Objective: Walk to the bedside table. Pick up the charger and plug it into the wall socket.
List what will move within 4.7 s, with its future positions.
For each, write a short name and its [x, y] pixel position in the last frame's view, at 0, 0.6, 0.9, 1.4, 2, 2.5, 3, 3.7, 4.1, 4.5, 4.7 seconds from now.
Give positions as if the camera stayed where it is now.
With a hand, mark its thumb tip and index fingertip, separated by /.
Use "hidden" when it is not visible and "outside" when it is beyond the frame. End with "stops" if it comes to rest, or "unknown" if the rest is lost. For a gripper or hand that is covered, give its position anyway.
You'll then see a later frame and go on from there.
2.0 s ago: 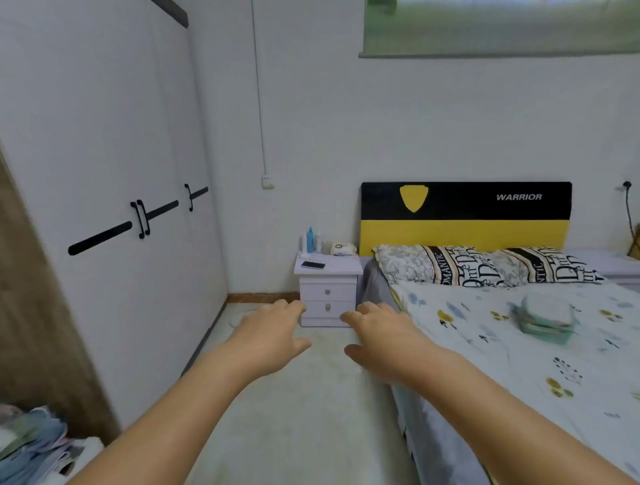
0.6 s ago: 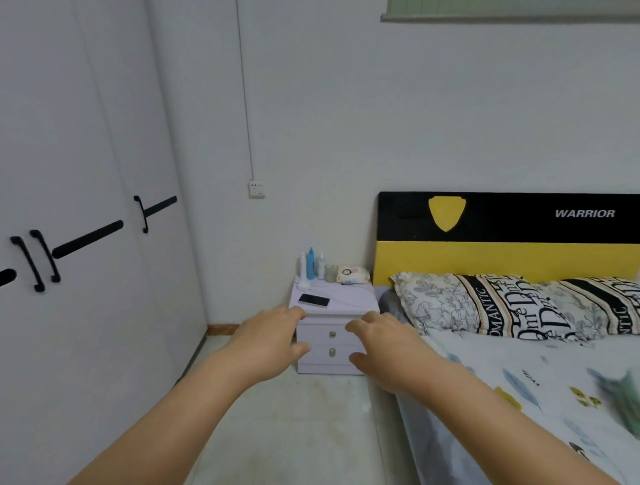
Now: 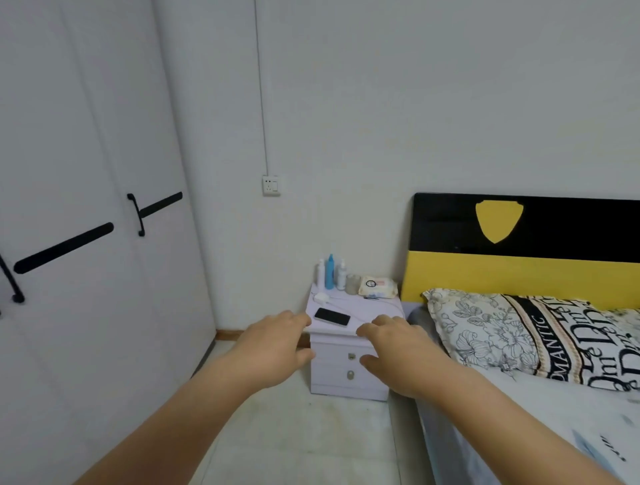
white charger plug: [321, 298] [321, 298] [321, 298] [321, 298] [321, 298] [321, 298] [321, 298] [315, 307] [313, 287] [307, 242] [302, 227]
white charging cable: hidden [350, 320] [350, 320] [350, 320] [350, 320] [350, 320] [350, 320] [350, 320] [350, 320] [328, 276] [316, 253]
left hand: [315, 350]/[310, 323] [305, 288]/[304, 272] [325, 260]/[322, 249] [322, 240]/[319, 234] [307, 233]/[306, 231] [304, 244]/[302, 244] [307, 276]/[307, 277] [308, 298]/[308, 299] [303, 285]/[304, 286] [303, 246]/[301, 252] [299, 231]/[298, 231]
right hand: [359, 354]/[358, 331] [338, 289]/[339, 277] [351, 262]/[350, 254] [342, 240]/[341, 238] [323, 236]/[324, 235] [321, 246]/[321, 246] [321, 277]/[321, 277] [315, 316]/[318, 308] [311, 292]/[315, 286] [302, 242]/[309, 242] [297, 227]/[303, 225]

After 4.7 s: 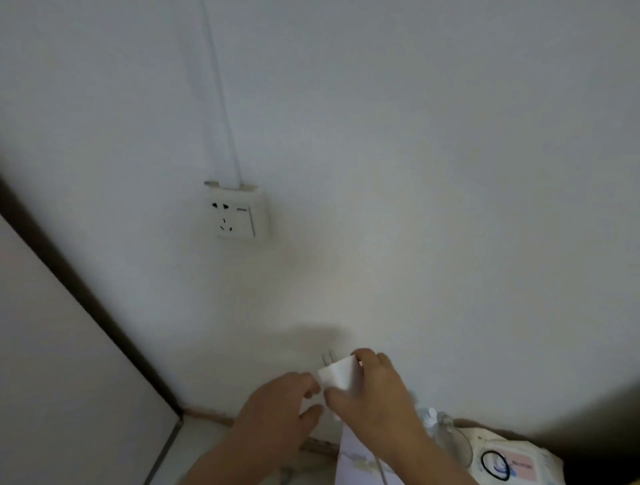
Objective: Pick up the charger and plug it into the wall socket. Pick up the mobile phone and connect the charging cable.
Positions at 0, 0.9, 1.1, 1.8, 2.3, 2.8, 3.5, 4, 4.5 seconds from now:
white charger plug: [340, 375] [192, 238] [199, 221] [206, 208] [202, 203] [210, 206] [205, 217] stops
white charging cable: [381, 470] [209, 322] [207, 312] [202, 295] [186, 297] [189, 296] [186, 332] [182, 319] [197, 375]
left hand: [327, 392]/[326, 374] [173, 247]/[178, 238] [181, 226]/[191, 221] [196, 205]/[202, 210] [193, 203]/[190, 216] [199, 205]/[209, 209] [154, 247]/[166, 253] [188, 354]/[200, 360] [255, 430]/[252, 437]
right hand: [323, 377]/[345, 347] [171, 230]/[185, 253] [185, 215]/[194, 245] [196, 205]/[183, 235] [197, 203]/[180, 229] [202, 205]/[188, 234] [217, 285]/[223, 296] [246, 388]/[251, 379] [318, 481]/[315, 479]

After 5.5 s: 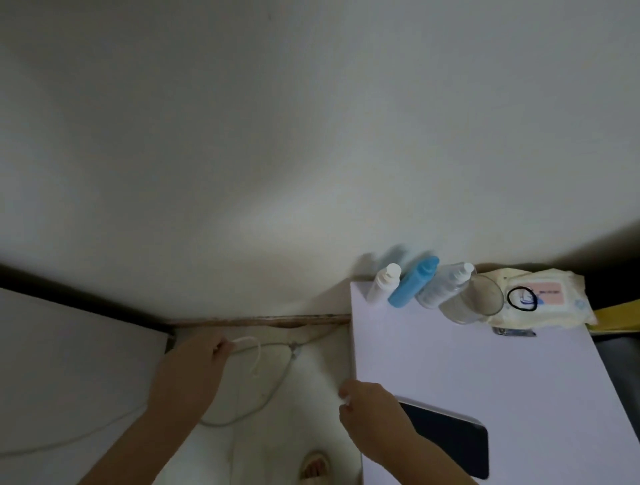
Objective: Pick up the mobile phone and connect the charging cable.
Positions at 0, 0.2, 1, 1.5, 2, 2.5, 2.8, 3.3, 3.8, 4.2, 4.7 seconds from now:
white charging cable: [245, 340] [219, 364] [262, 459] [286, 367] [304, 379] [367, 362] [378, 359] [426, 376] [430, 373] [430, 383] [422, 430]
black-screened mobile phone: [448, 438] [448, 438] [448, 438] [448, 438] [448, 438] [436, 437] [444, 429] [502, 322] [497, 319] [490, 323] [486, 342]
left hand: [230, 336]/[229, 351] [205, 386]/[198, 401] [179, 480]/outside [300, 318]/[302, 337] [328, 325]/[333, 328] [368, 351]/[377, 376] [377, 354]/[389, 368] [427, 374]/[435, 394] [426, 371]/[438, 384] [424, 372]/[435, 390] [403, 355]/[441, 370]
right hand: [346, 398]/[336, 385] [330, 396]/[327, 360] [301, 364]/[295, 346] [277, 412]/[257, 408] [381, 412]/[369, 393] [430, 456]/[442, 408] [443, 417]/[457, 419] [504, 313]/[490, 294] [496, 308]/[498, 286] [487, 314]/[486, 287] [486, 330]/[473, 305]

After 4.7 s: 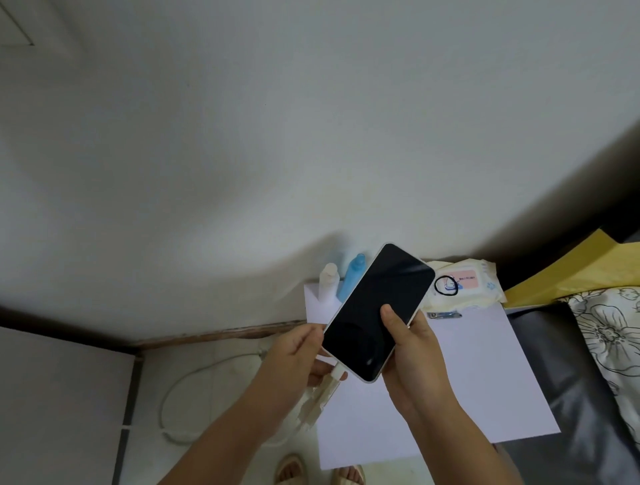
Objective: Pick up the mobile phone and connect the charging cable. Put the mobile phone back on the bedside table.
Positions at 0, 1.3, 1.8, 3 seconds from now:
white charging cable: [331, 382] [335, 386] [334, 384] [243, 431]
black-screened mobile phone: [378, 311] [378, 324] [380, 326] [358, 386]
left hand: [321, 329]/[347, 336] [328, 338]/[353, 339] [329, 336]/[359, 338] [319, 379]/[321, 389]
right hand: [383, 304]/[378, 287] [399, 327]/[382, 315] [401, 330]/[385, 314] [387, 417]/[376, 414]

